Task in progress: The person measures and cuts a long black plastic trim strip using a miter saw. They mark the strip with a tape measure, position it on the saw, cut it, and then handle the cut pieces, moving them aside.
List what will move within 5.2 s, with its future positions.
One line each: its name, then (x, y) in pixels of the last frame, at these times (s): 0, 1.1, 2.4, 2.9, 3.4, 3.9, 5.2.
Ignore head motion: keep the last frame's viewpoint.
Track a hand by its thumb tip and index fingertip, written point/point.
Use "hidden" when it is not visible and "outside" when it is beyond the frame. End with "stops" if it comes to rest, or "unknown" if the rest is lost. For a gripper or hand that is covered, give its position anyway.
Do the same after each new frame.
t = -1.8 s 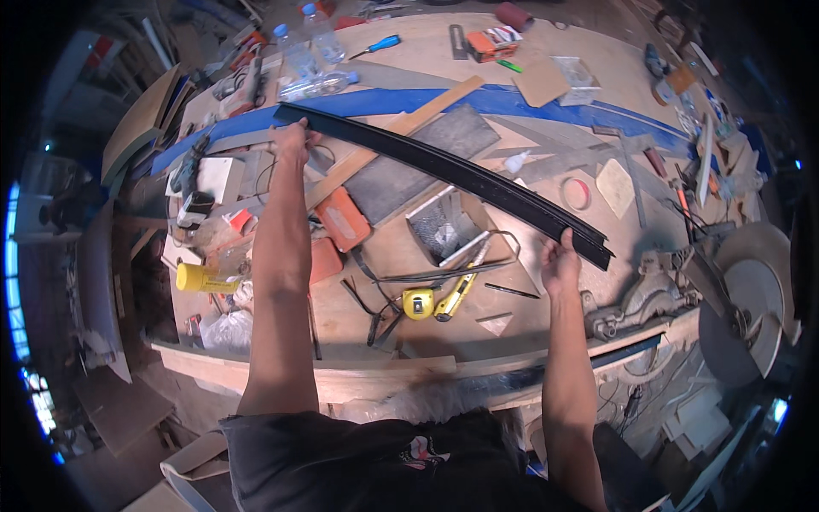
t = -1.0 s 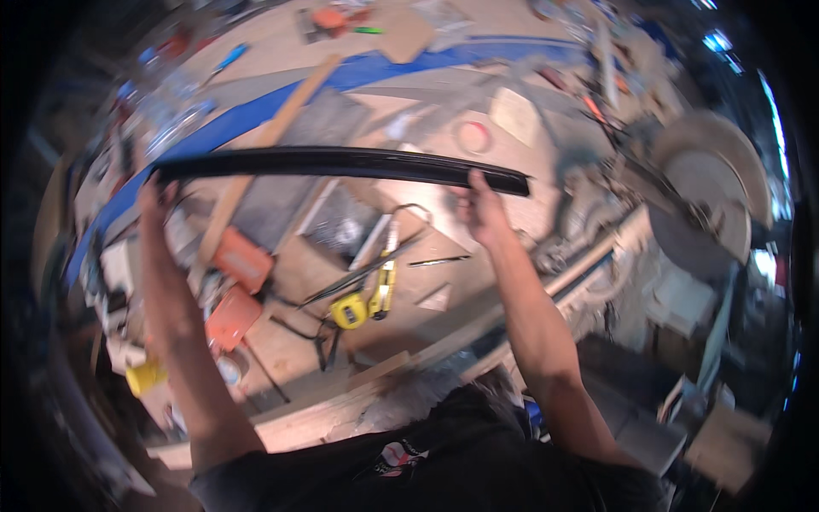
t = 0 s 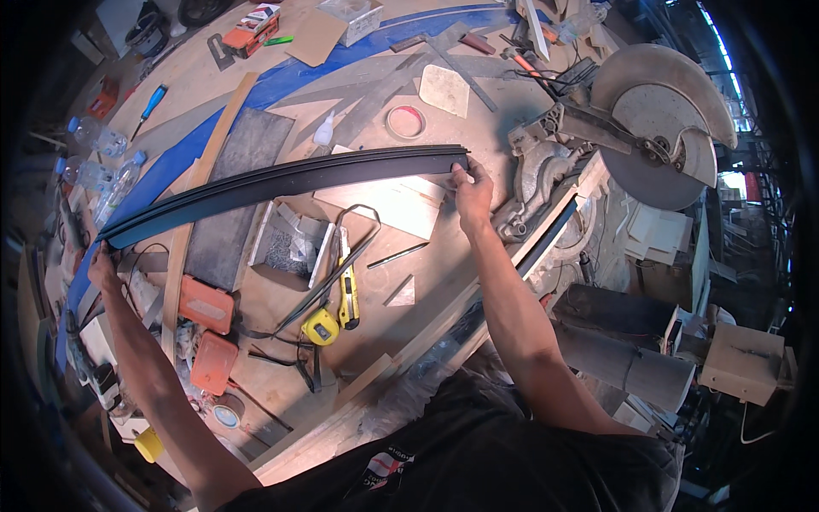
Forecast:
long black trim strip: (278, 179) (271, 174) (224, 131) stops
short black trim strip: (520, 269) (520, 269) (529, 273) (574, 414) (517, 372) (426, 477) outside
clear plastic wrap: (407, 394) (407, 394) (364, 399) (458, 425) (425, 452) (413, 450) outside
left hand: (102, 239)/(105, 241) (89, 261)/(89, 275) (466, 334)/(457, 324) (522, 449)/(510, 456) (428, 499)/(426, 503) (428, 494)/(428, 496) outside
right hand: (454, 166)/(461, 159) (455, 168)/(472, 162) (485, 296)/(474, 287) (530, 427)/(519, 413) (507, 384)/(500, 374) (428, 481)/(422, 480) outside

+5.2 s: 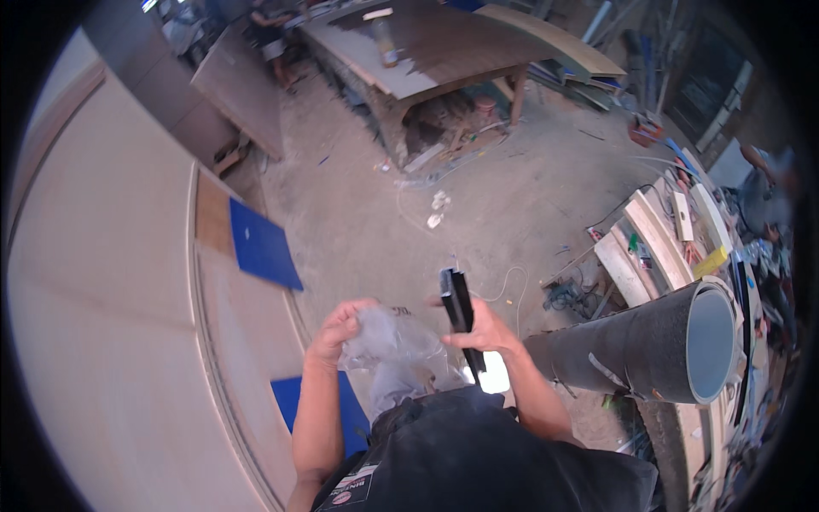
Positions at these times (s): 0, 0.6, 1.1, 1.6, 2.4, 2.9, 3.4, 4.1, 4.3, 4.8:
short black trim strip: (462, 320) (522, 258) (552, 217) (569, 191) (628, 101) (633, 95) (636, 82) (657, 78) (651, 71) (635, 53)
clear plastic wrap: (390, 343) (433, 212) hidden hidden hidden hidden hidden hidden hidden hidden
left hand: (354, 318)/(375, 307) (382, 195)/(382, 200) (386, 253)/(376, 258) (479, 162)/(474, 162) (605, 103)/(604, 106) (619, 87)/(615, 89) (629, 82)/(625, 81) (653, 76)/(651, 77) (649, 71)/(646, 72) (635, 55)/(632, 55)
right hand: (448, 342)/(436, 306) (503, 255)/(514, 254) (467, 362)/(473, 374) (555, 192)/(571, 198) (629, 86)/(634, 96) (683, 101)/(686, 111) (657, 144)/(658, 147) (677, 155)/(679, 158) (687, 127)/(689, 128) (673, 113)/(675, 116)

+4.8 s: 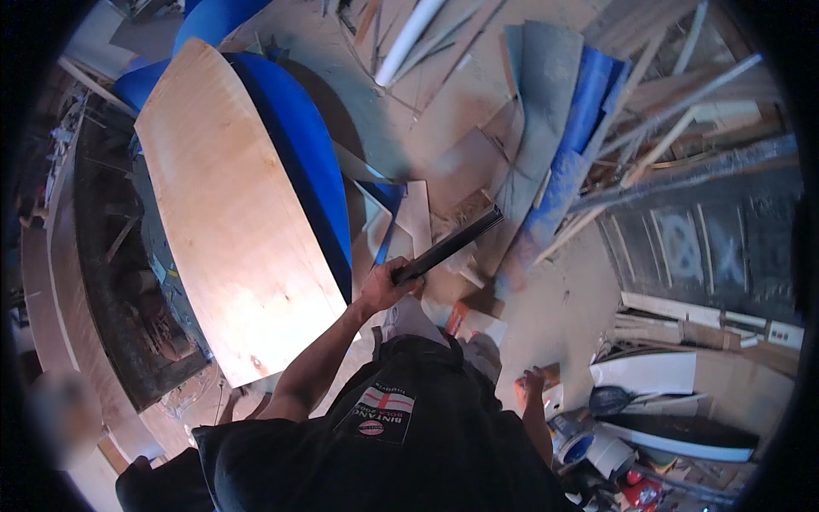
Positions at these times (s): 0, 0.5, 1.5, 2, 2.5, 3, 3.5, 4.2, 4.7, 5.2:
short black trim strip: (447, 246) (342, 163) (291, 1) outside outside outside outside outside outside outside
left hand: (419, 284)/(409, 276) (359, 208)/(353, 213) (297, 26)/(292, 30) outside outside outside outside outside outside outside
right hand: (522, 370)/(532, 364) (510, 289)/(516, 280) outside outside outside outside outside outside outside outside

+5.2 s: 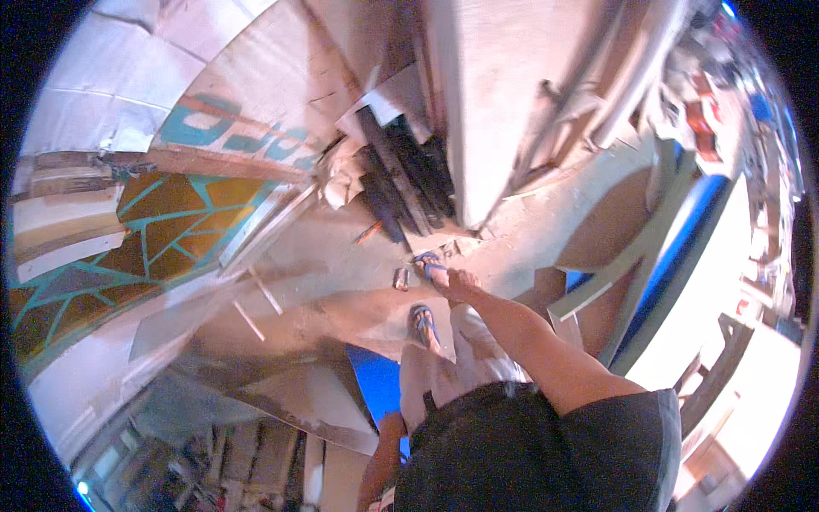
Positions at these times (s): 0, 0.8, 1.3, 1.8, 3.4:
left hand: (405, 429)/(399, 417) (462, 292)/(451, 280) (559, 264)/(550, 234) (610, 207)/(596, 190) (694, 108)/(687, 103)
right hand: (438, 287)/(449, 275) (511, 362)/(503, 363) (581, 327)/(565, 327) (613, 295)/(592, 298) (701, 195)/(699, 200)

